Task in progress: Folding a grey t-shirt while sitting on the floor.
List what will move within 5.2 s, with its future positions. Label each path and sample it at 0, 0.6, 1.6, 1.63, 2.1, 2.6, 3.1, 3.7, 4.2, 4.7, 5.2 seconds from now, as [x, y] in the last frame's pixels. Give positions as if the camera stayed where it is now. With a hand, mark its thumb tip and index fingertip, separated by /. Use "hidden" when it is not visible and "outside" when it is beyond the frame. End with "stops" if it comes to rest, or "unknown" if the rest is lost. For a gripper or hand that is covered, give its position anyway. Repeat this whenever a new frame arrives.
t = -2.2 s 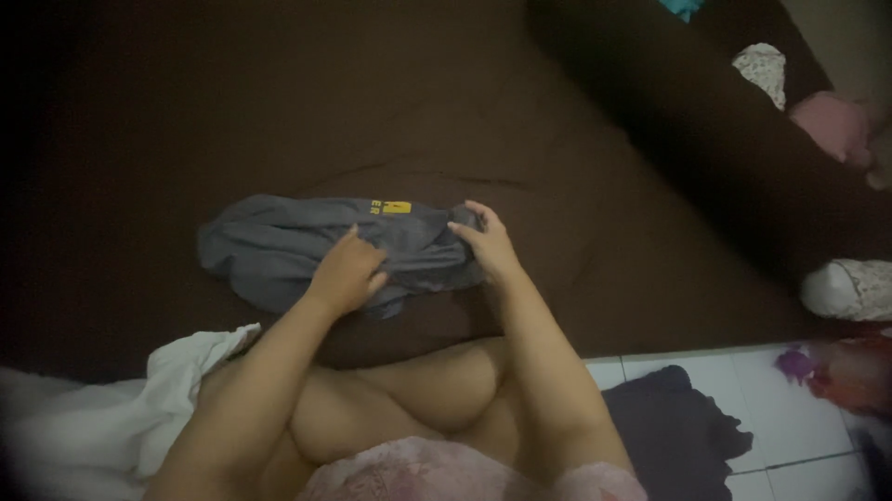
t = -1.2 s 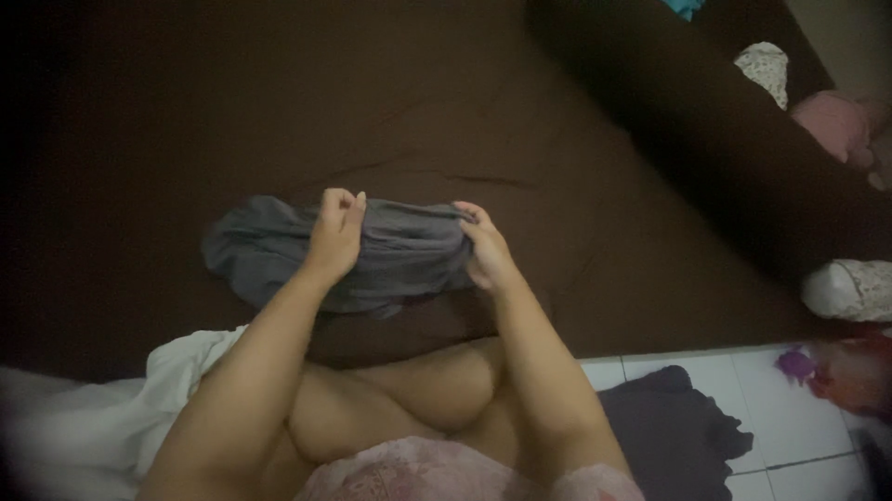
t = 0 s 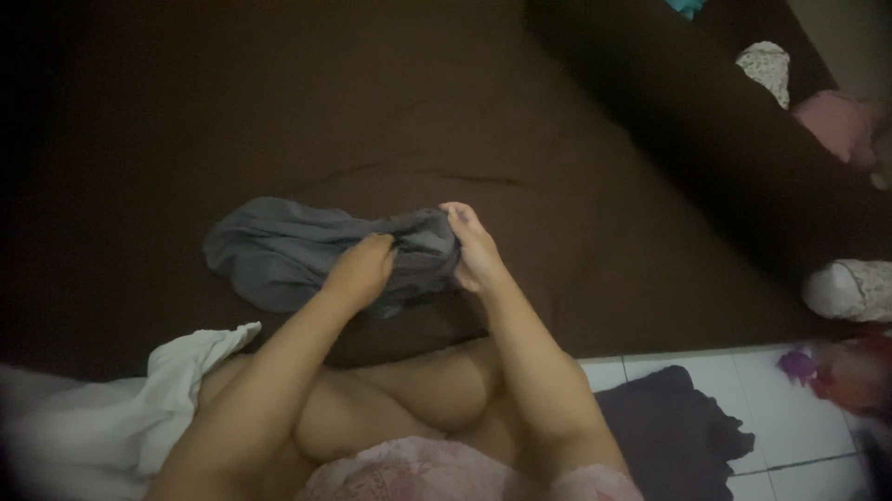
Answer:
grey t-shirt with yellow lettering: [332, 253] [329, 254] [343, 261] [351, 261] [346, 258] [340, 259] [350, 264] [341, 260] [318, 264] [316, 263] [345, 267]
left hand: [394, 255]/[390, 248] [402, 281]/[386, 217] [382, 239]/[356, 210] [374, 238]/[351, 210] [293, 217]/[276, 190] [198, 231]/[170, 218] [348, 246]/[342, 219] [229, 205]/[223, 201] [206, 238]/[182, 222] [153, 236]/[136, 232] [157, 241]/[139, 236]
right hand: [452, 209]/[440, 209] [419, 254]/[417, 227] [450, 240]/[444, 217] [452, 239]/[446, 218] [452, 244]/[455, 226] [464, 246]/[467, 232] [452, 261]/[471, 235] [447, 263]/[460, 250] [431, 264]/[433, 248] [486, 230]/[489, 223] [582, 227]/[590, 220]

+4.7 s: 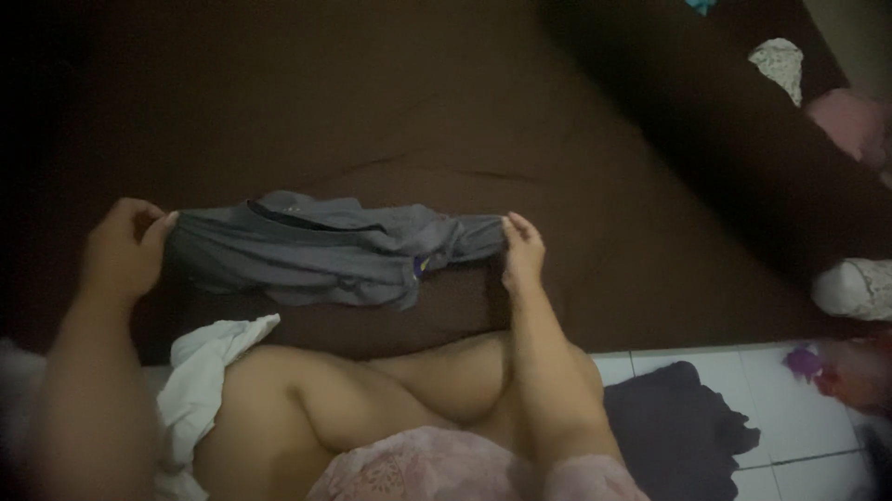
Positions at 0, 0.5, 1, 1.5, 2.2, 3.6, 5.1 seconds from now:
grey t-shirt with yellow lettering: [332, 250] [361, 255] [362, 258] [365, 257] [354, 210] [355, 229] [397, 209]
left hand: [174, 221]/[156, 217] [177, 226]/[160, 220] [220, 246]/[200, 231] [202, 259]/[199, 250] [219, 156]/[166, 111] [232, 201]/[233, 194] [286, 213]/[278, 171]
right hand: [503, 221]/[505, 213] [601, 218]/[609, 212] [511, 229]/[517, 220] [492, 246]/[497, 237] [547, 152]/[559, 143] [510, 240]/[507, 241] [549, 207]/[545, 195]

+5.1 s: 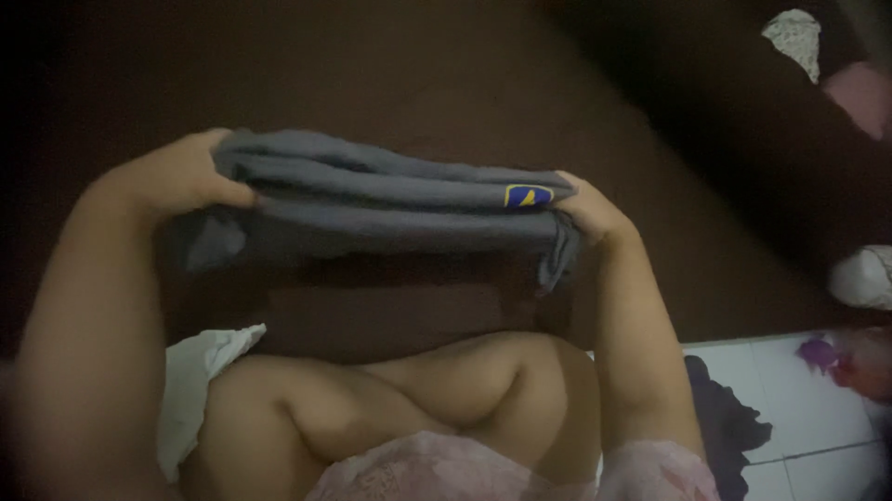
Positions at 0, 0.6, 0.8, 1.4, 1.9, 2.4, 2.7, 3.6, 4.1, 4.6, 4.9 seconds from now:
grey t-shirt with yellow lettering: [383, 198] [399, 241] [399, 241] [479, 203] [521, 198] [527, 209] [529, 217] [464, 220] [407, 218] [392, 218] [392, 219]
left hand: [270, 203]/[261, 161] [302, 269]/[296, 247] [311, 274]/[316, 255] [377, 190]/[387, 176] [448, 150]/[456, 142] [465, 147]/[473, 135] [469, 170]/[457, 130] [291, 106]/[292, 104] [240, 126]/[214, 81] [248, 173]/[211, 174] [308, 237]/[282, 234]
right hand: [537, 192]/[533, 181] [489, 254]/[491, 224] [476, 253]/[469, 217] [573, 229]/[568, 208] [608, 253]/[606, 236] [597, 288]/[604, 264] [612, 273]/[612, 266] [382, 295]/[390, 286] [290, 301]/[297, 287] [444, 245]/[445, 232] [528, 238]/[551, 238]

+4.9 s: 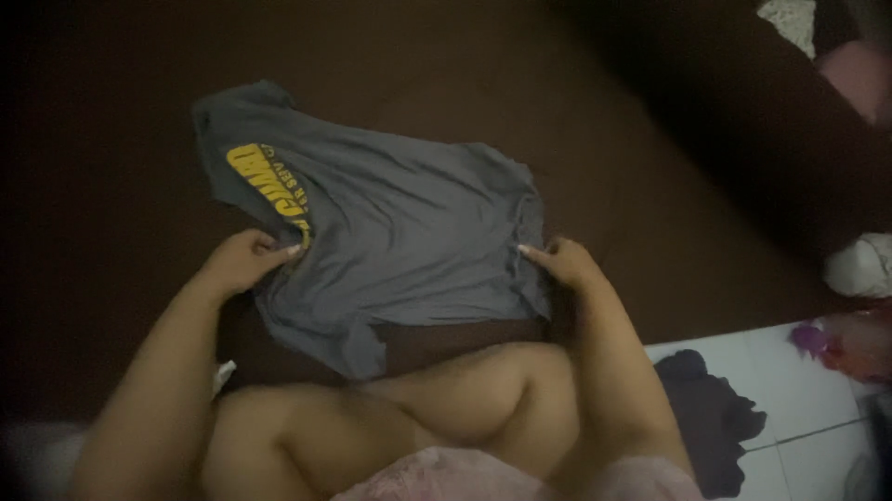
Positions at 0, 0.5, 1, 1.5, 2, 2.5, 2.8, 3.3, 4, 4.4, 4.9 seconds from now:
grey t-shirt with yellow lettering: [383, 230] [368, 228] [356, 247] [373, 255] [373, 241] [376, 249] [376, 254] [384, 227] [367, 221] [361, 222] [345, 204]
left hand: [297, 251]/[272, 247] [149, 300]/[137, 306] [95, 317]/[57, 316] [212, 168]/[169, 153] [260, 145]/[225, 104] [273, 194]/[226, 178] [263, 177]/[238, 150] [221, 88]/[190, 79] [287, 128]/[238, 83] [313, 308]/[293, 299] [306, 327]/[318, 290]
right hand: [524, 246]/[547, 244] [537, 288]/[546, 270] [567, 302]/[581, 295] [556, 189]/[557, 188] [529, 199]/[526, 181] [551, 173]/[560, 190] [524, 202]/[530, 205] [606, 122]/[599, 123] [535, 125]/[552, 108] [519, 248]/[539, 244] [532, 312]/[553, 290]

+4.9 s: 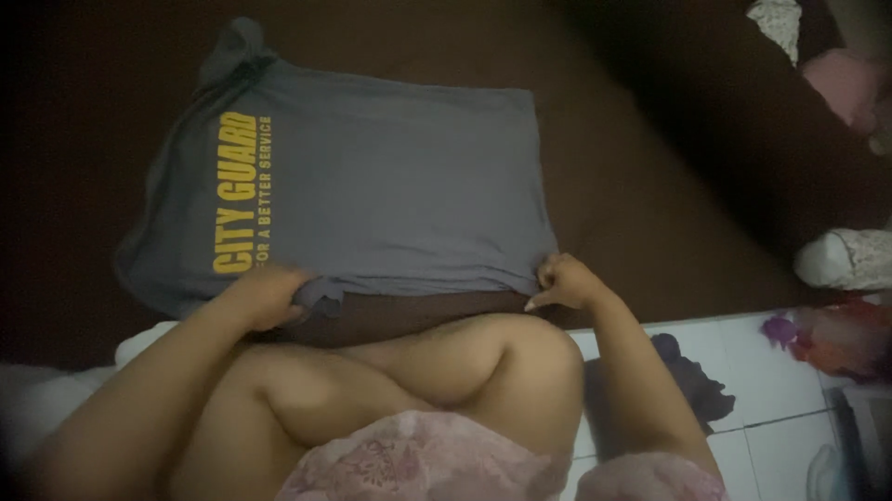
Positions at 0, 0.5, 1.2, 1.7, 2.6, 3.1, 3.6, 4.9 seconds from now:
grey t-shirt with yellow lettering: [348, 188] [348, 193] [335, 187] [333, 201] [346, 172] [340, 171] [348, 170] [341, 175]
left hand: [301, 313]/[315, 275] [261, 307]/[271, 300] [247, 303]/[256, 277] [246, 318]/[249, 292] [231, 218]/[183, 203] [216, 195]/[193, 196] [180, 185]/[153, 182] [59, 260]/[53, 284]
right hand: [531, 310]/[553, 289] [554, 287]/[556, 281] [546, 269]/[548, 268] [569, 270]/[574, 272] [527, 239]/[551, 228] [550, 220]/[558, 221] [550, 193]/[558, 189] [564, 226]/[564, 223]

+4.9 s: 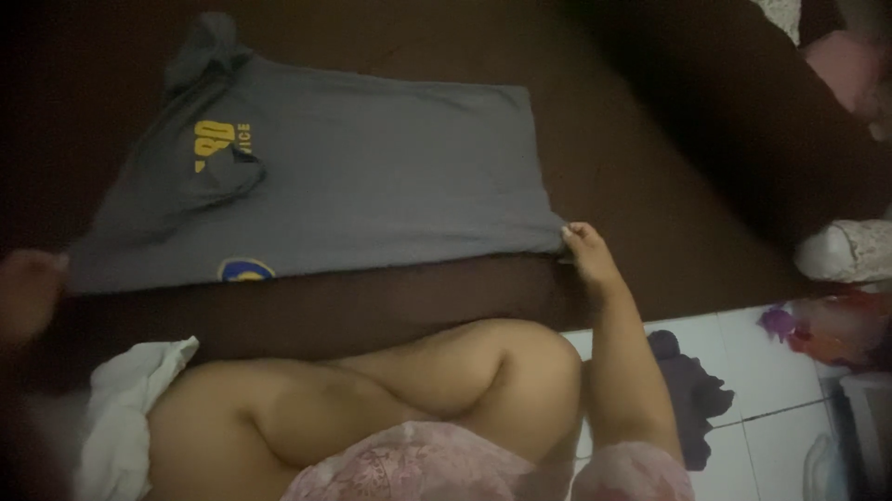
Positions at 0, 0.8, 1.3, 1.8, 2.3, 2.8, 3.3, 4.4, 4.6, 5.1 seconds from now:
grey t-shirt with yellow lettering: [337, 178] [335, 177] [329, 177] [332, 186] [361, 196] [370, 192] [355, 193] [354, 194] [359, 192] [354, 184]
left hand: [53, 266]/[47, 290] [86, 259]/[89, 274] unknown
right hand: [563, 229]/[563, 225] [553, 232]/[560, 231] [583, 236]/[592, 244] [561, 247]/[565, 249] [565, 233]/[586, 239] [522, 206]/[547, 178] [522, 208]/[547, 177] [579, 102]/[590, 100] [608, 91]/[610, 94] [579, 104]/[603, 83]

